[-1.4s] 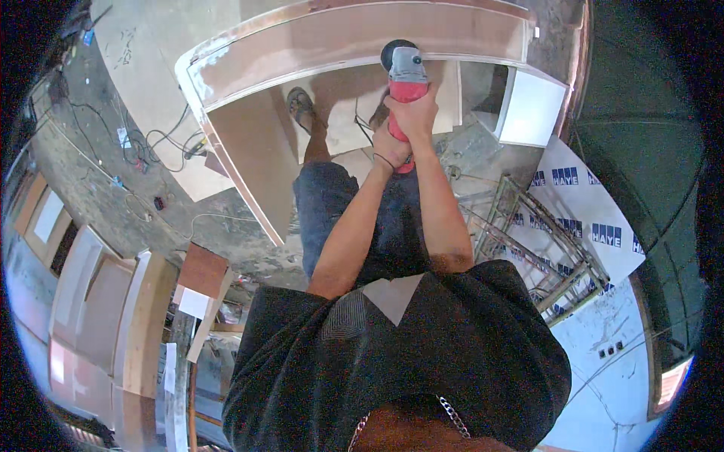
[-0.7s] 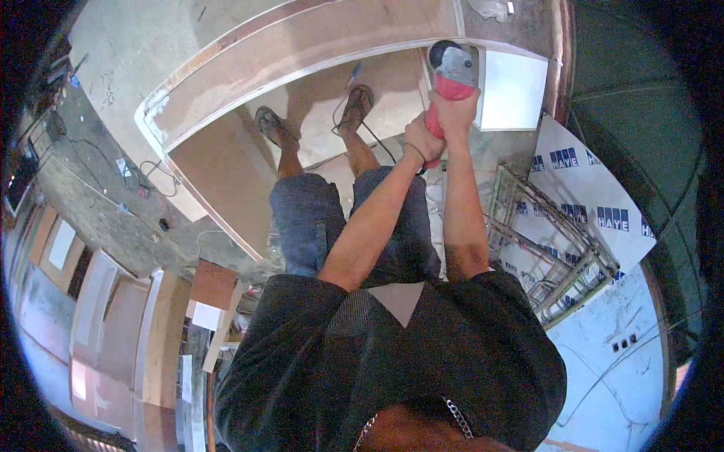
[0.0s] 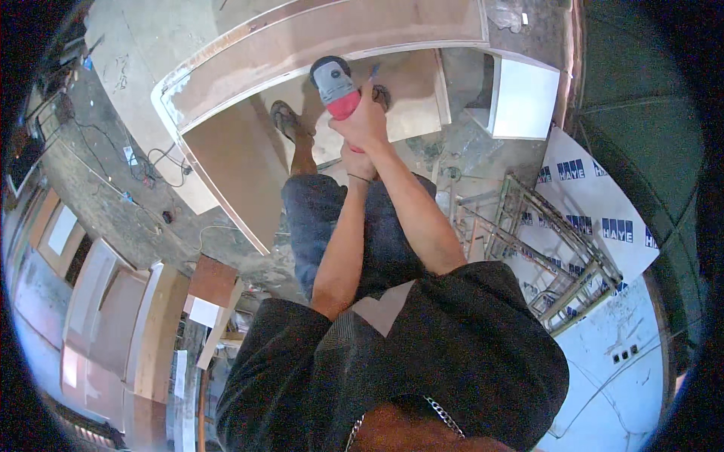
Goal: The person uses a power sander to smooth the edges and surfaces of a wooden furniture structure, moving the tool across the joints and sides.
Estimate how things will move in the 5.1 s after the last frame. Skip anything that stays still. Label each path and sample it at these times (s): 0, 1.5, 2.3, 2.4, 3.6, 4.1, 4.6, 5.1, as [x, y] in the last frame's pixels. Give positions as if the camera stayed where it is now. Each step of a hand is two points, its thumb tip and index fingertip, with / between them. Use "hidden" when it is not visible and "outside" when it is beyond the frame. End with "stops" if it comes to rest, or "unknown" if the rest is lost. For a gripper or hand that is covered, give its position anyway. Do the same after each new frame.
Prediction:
red and grey angle grinder sander: [344, 106] [428, 108] [253, 141] [262, 138] [391, 93] [421, 92] [429, 91] [437, 89]
left hand: [381, 138]/[366, 126] [443, 154]/[428, 137] [278, 164]/[272, 151] [285, 162]/[278, 149] [410, 130]/[393, 116] [437, 128]/[418, 112] [443, 126]/[425, 111] [451, 126]/[433, 112]
right hand: [337, 118]/[366, 89] [411, 113]/[444, 97] [235, 155]/[255, 124] [242, 151]/[267, 118] [371, 95]/[409, 78] [401, 92]/[436, 78] [407, 91]/[444, 78] [420, 89]/[452, 78]

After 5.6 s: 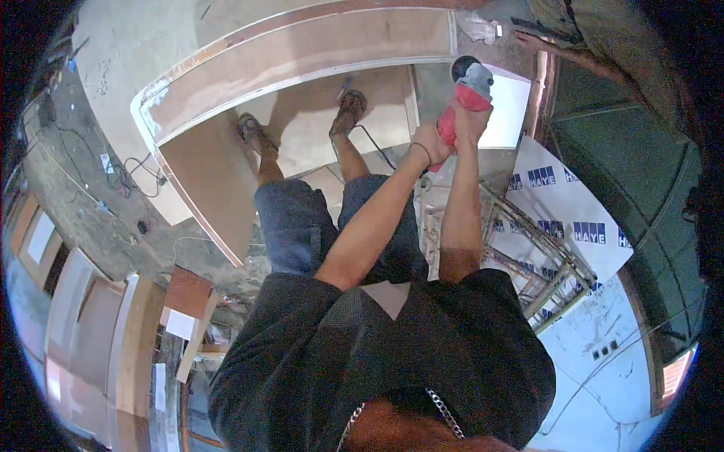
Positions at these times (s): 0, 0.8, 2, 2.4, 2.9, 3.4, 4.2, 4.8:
red and grey angle grinder sander: [465, 105] [457, 162] [225, 160] [255, 142] [225, 152] [241, 142] [230, 152] [250, 145]
left hand: [456, 148]/[443, 129] [368, 60]/[344, 35] [250, 182]/[239, 174] [270, 180]/[260, 163] [246, 178]/[239, 161] [259, 172]/[251, 156] [252, 177]/[244, 161] [267, 174]/[257, 157]
right hand: [448, 100]/[477, 101] [452, 149]/[477, 148] [212, 171]/[233, 142] [237, 152]/[267, 126] [208, 162]/[232, 135] [223, 152]/[255, 120] [212, 162]/[236, 133] [234, 153]/[264, 125]

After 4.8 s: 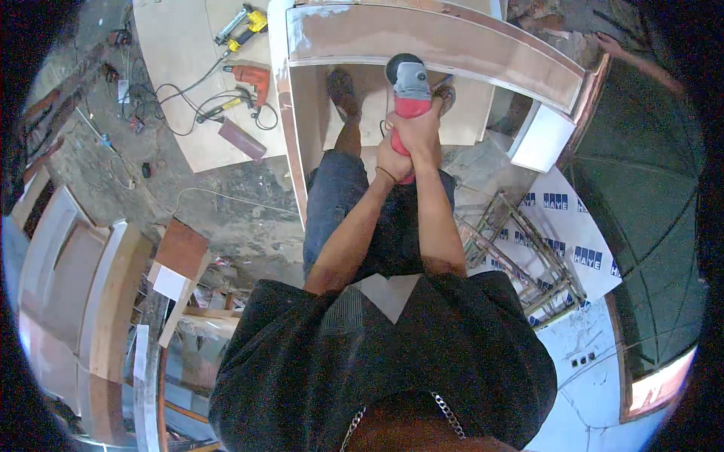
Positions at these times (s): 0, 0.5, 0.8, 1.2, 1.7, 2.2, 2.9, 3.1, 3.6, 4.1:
red and grey angle grinder sander: [411, 111] [373, 112] [402, 112] [429, 113] [477, 120] [467, 118] [489, 123] [445, 116] [454, 116] [476, 126]
left hand: [426, 147]/[408, 124] [399, 149]/[377, 126] [418, 150]/[400, 128] [443, 150]/[425, 128] [482, 153]/[468, 133] [482, 154]/[464, 131] [495, 156]/[477, 135] [468, 154]/[445, 134] [470, 151]/[450, 129] [487, 159]/[470, 137]
right hand: [393, 112]/[430, 98] [357, 119]/[395, 100] [384, 114]/[424, 99] [414, 113]/[448, 102] [466, 117]/[490, 115] [461, 122]/[488, 107] [480, 123]/[501, 113] [444, 126]/[471, 108] [447, 122]/[471, 107] [464, 128]/[489, 117]

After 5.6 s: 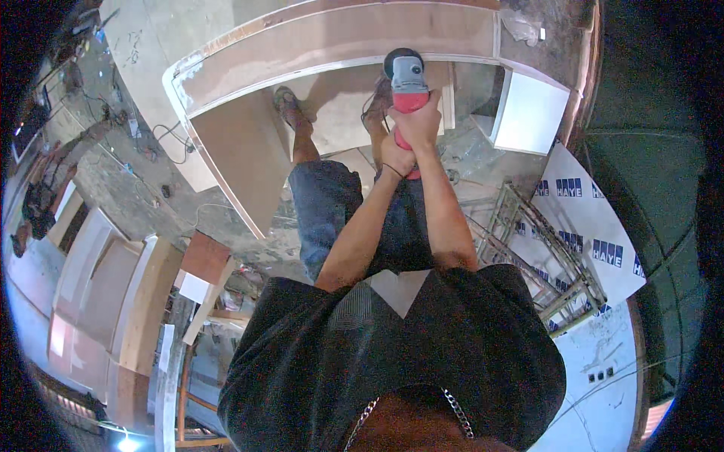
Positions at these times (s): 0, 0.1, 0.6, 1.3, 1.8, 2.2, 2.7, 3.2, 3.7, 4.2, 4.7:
red and grey angle grinder sander: [408, 105] [420, 107] [390, 109] [441, 105] [453, 120] [422, 103] [453, 105] [516, 113] [447, 105] [506, 127] [499, 175]
left hand: [429, 141]/[410, 118] [436, 142]/[419, 120] [414, 144]/[397, 125] [454, 142]/[436, 120] [461, 157]/[446, 136] [441, 142]/[425, 120] [464, 141]/[448, 119] [504, 148]/[492, 127] [459, 143]/[444, 121] [479, 125]/[468, 91] [450, 79]/[477, 53]
right hand: [393, 108]/[426, 96] [404, 109]/[437, 99] [378, 115]/[412, 94] [423, 104]/[458, 95] [435, 119]/[471, 109] [407, 108]/[441, 95] [436, 102]/[475, 92] [501, 105]/[526, 111] [434, 104]/[470, 95] [502, 114]/[525, 119] [500, 163]/[520, 168]

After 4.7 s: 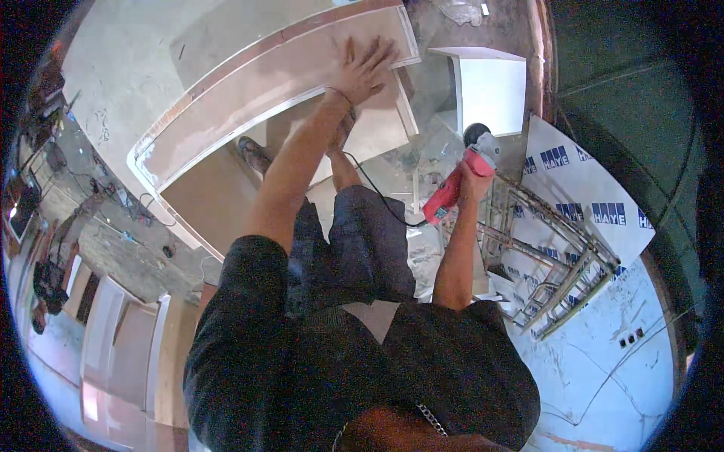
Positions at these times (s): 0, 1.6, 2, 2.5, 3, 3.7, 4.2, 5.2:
red and grey angle grinder sander: [464, 173] [209, 199] [227, 192] [228, 187] [217, 194] [226, 191] [232, 180] [232, 185]
left hand: [382, 91]/[399, 56] [233, 215]/[227, 207] [247, 217]/[241, 203] [247, 214]/[243, 197] [241, 214]/[234, 199] [247, 215]/[240, 201] [251, 208]/[244, 192] [258, 209]/[249, 192]
right hand: [461, 161]/[485, 159] [201, 211]/[213, 179] [212, 204]/[227, 179] [210, 197]/[230, 173] [203, 206]/[217, 180] [210, 203]/[229, 177] [215, 191]/[238, 163] [214, 196]/[234, 173]

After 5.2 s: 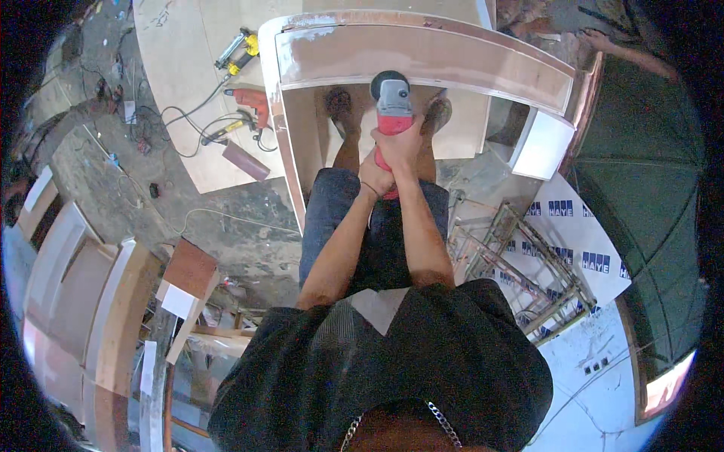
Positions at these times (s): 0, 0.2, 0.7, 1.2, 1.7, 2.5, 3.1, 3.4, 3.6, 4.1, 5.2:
red and grey angle grinder sander: [393, 127] [409, 128] [352, 128] [420, 132] [468, 131] [496, 132] [519, 137] [487, 130] [492, 132] [524, 145] [485, 133]
left hand: [408, 163]/[391, 142] [415, 164]/[399, 144] [378, 159]/[361, 139] [433, 166]/[416, 146] [470, 164]/[456, 147] [506, 170]/[489, 147] [518, 169]/[505, 149] [500, 168]/[484, 150] [498, 167]/[483, 150] [523, 173]/[510, 153] [492, 169]/[475, 152]
right hand: [376, 128]/[413, 117] [390, 128]/[425, 119] [338, 134]/[372, 115] [405, 134]/[436, 124] [461, 129]/[486, 125] [495, 137]/[513, 127] [512, 133]/[534, 131] [485, 136]/[508, 125] [491, 137]/[511, 128] [520, 142]/[537, 143] [484, 137]/[505, 129]

